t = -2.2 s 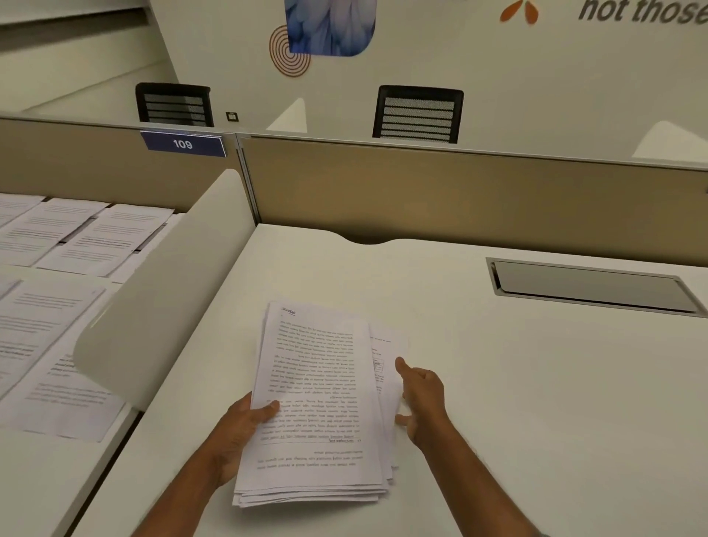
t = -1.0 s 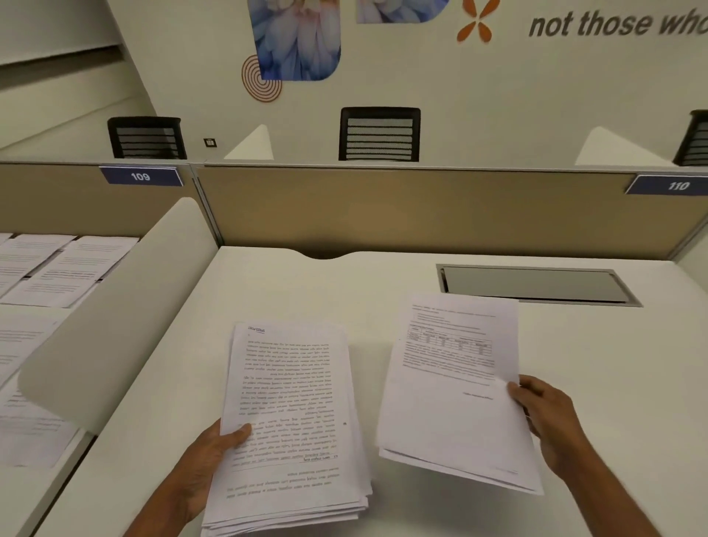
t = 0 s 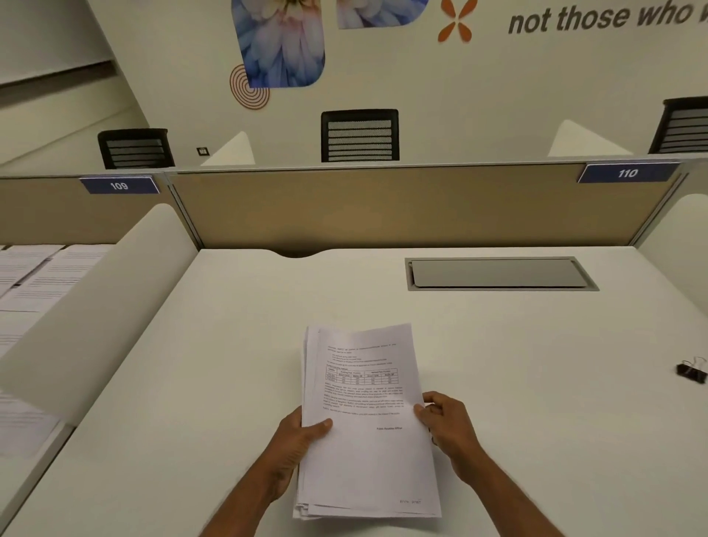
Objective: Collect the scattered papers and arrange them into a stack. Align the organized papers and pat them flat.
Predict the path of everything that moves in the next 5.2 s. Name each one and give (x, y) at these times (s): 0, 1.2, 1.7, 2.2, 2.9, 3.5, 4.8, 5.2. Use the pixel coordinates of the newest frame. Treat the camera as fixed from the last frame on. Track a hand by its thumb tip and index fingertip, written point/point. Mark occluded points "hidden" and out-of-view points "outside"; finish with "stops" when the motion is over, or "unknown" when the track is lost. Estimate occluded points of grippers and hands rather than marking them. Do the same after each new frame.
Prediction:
stack of printed papers: (365, 419) (389, 413) (383, 427) (391, 406) (396, 423) (441, 440) (398, 391) (393, 407)
left hand: (333, 423)/(329, 407) (353, 414)/(348, 391) (345, 409)/(333, 383) (355, 394)/(347, 375) (355, 404)/(351, 387) (386, 386)/(396, 405) (340, 405)/(331, 382) (330, 408)/(321, 386)
right hand: (417, 408)/(411, 405) (417, 399)/(418, 374) (411, 401)/(412, 375) (423, 385)/(425, 367) (430, 389)/(429, 372) (430, 381)/(413, 382) (453, 413)/(459, 395) (450, 417)/(454, 394)

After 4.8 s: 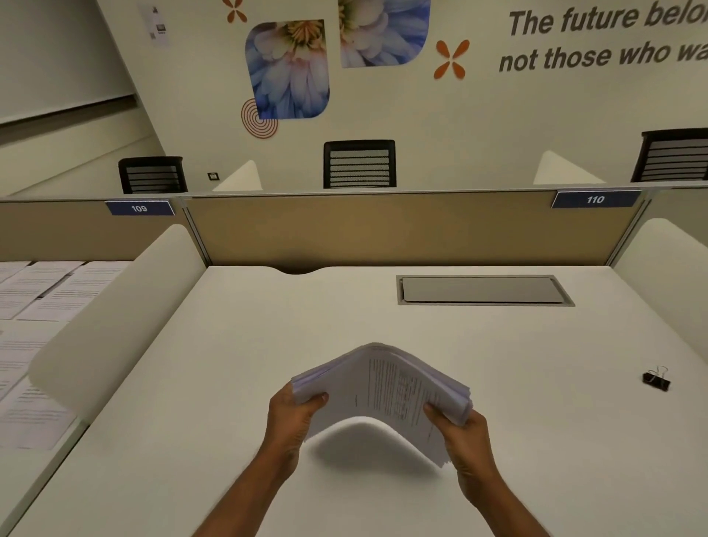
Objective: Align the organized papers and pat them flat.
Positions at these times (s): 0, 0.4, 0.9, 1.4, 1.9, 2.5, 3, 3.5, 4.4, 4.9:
stack of printed papers: (378, 387) (374, 402) (373, 400) (376, 401) (376, 400) (368, 405) (380, 401) (371, 391) (367, 400) (368, 397)
left hand: (327, 399)/(320, 378) (319, 403)/(311, 383) (320, 402)/(319, 383) (323, 410)/(321, 384) (324, 410)/(322, 391) (307, 421)/(307, 412) (328, 451)/(321, 438) (333, 406)/(334, 393) (336, 399)/(330, 368) (335, 395)/(331, 364)
right hand: (426, 407)/(432, 392) (423, 410)/(428, 391) (419, 407)/(425, 391) (423, 408)/(429, 392) (420, 411)/(426, 396) (444, 422)/(439, 403) (407, 408)/(414, 388) (402, 391)/(394, 386) (392, 390)/(393, 362) (390, 390)/(391, 364)

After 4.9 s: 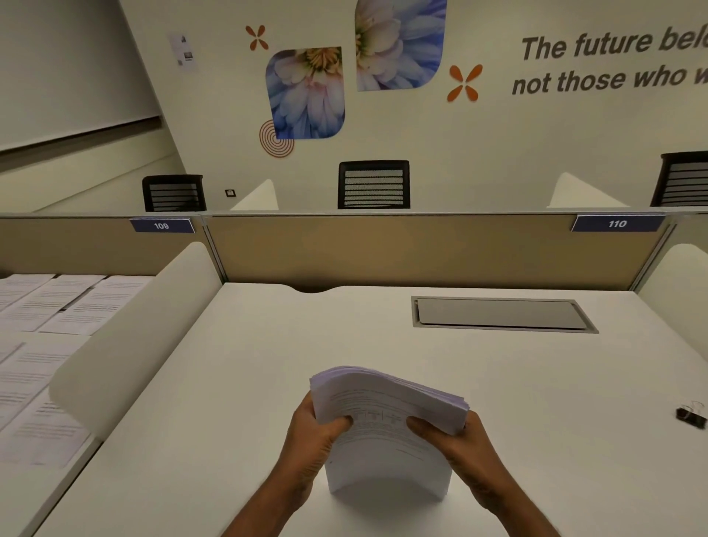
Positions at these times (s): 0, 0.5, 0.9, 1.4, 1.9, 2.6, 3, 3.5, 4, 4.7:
stack of printed papers: (387, 427) (388, 429) (387, 430) (392, 434) (419, 405) (409, 404) (406, 411) (395, 427) (417, 449) (441, 456)
left hand: (353, 424)/(349, 391) (342, 434)/(350, 404) (338, 426)/(350, 404) (355, 426)/(362, 412) (350, 445)/(348, 421) (355, 427)/(349, 410) (353, 428)/(352, 423) (347, 446)/(338, 435) (359, 434)/(356, 424) (378, 451)/(383, 448)
right hand: (411, 422)/(411, 393) (410, 418)/(411, 391) (412, 415)/(412, 396) (418, 411)/(415, 401) (468, 401)/(467, 385) (494, 412)/(489, 396) (464, 434)/(462, 404) (442, 437)/(442, 416) (497, 386)/(474, 409) (502, 433)/(489, 440)

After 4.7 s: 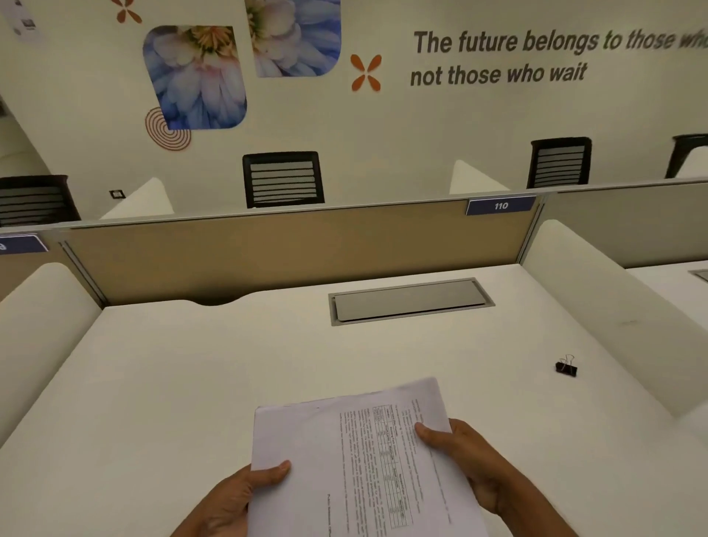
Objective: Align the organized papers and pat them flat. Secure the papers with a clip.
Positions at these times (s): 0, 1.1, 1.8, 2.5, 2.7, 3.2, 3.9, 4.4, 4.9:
stack of printed papers: (360, 467) (512, 433) (515, 420) (507, 388) (509, 387) (508, 390) (508, 393) (508, 400) (508, 405)
black binder clip: (566, 368) (566, 368) (566, 368) (566, 368) (566, 368) (556, 367) (551, 342) (536, 326) (522, 319)
left hand: (292, 481)/(300, 472) (515, 372)/(508, 388) (510, 361)/(508, 375) (489, 325)/(490, 343) (490, 326)/(493, 344) (490, 329)/(491, 347) (495, 332)/(497, 351) (499, 337)/(495, 356) (504, 343)/(500, 360)
right hand: (414, 430)/(404, 438) (537, 390)/(519, 398) (528, 358)/(517, 386) (573, 360)/(572, 362) (566, 357)/(567, 356) (560, 358)/(558, 360) (554, 333)/(554, 331) (534, 317)/(527, 312) (518, 309)/(515, 304)

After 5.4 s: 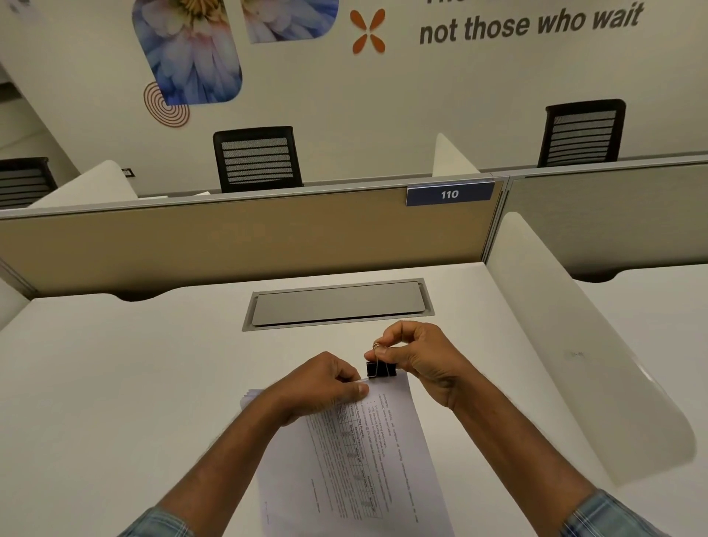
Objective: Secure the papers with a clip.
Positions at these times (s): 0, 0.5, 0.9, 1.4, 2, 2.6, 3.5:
stack of printed papers: (345, 465) (350, 462) (360, 464) (384, 412) (444, 390) (471, 398) (464, 404)
black binder clip: (381, 368) (379, 376) (387, 378) (371, 324) (393, 307) (413, 338) (417, 343)
left hand: (370, 383)/(362, 402) (368, 379)/(363, 398) (374, 376)/(374, 396) (358, 330)/(369, 346) (399, 348)/(401, 340) (422, 418)/(419, 416) (417, 425)/(408, 426)
right hand: (374, 352)/(381, 348) (372, 361)/(386, 355) (378, 356)/(387, 355) (495, 396)/(445, 394) (474, 418)/(476, 402) (495, 415)/(499, 400) (509, 414)/(527, 396)

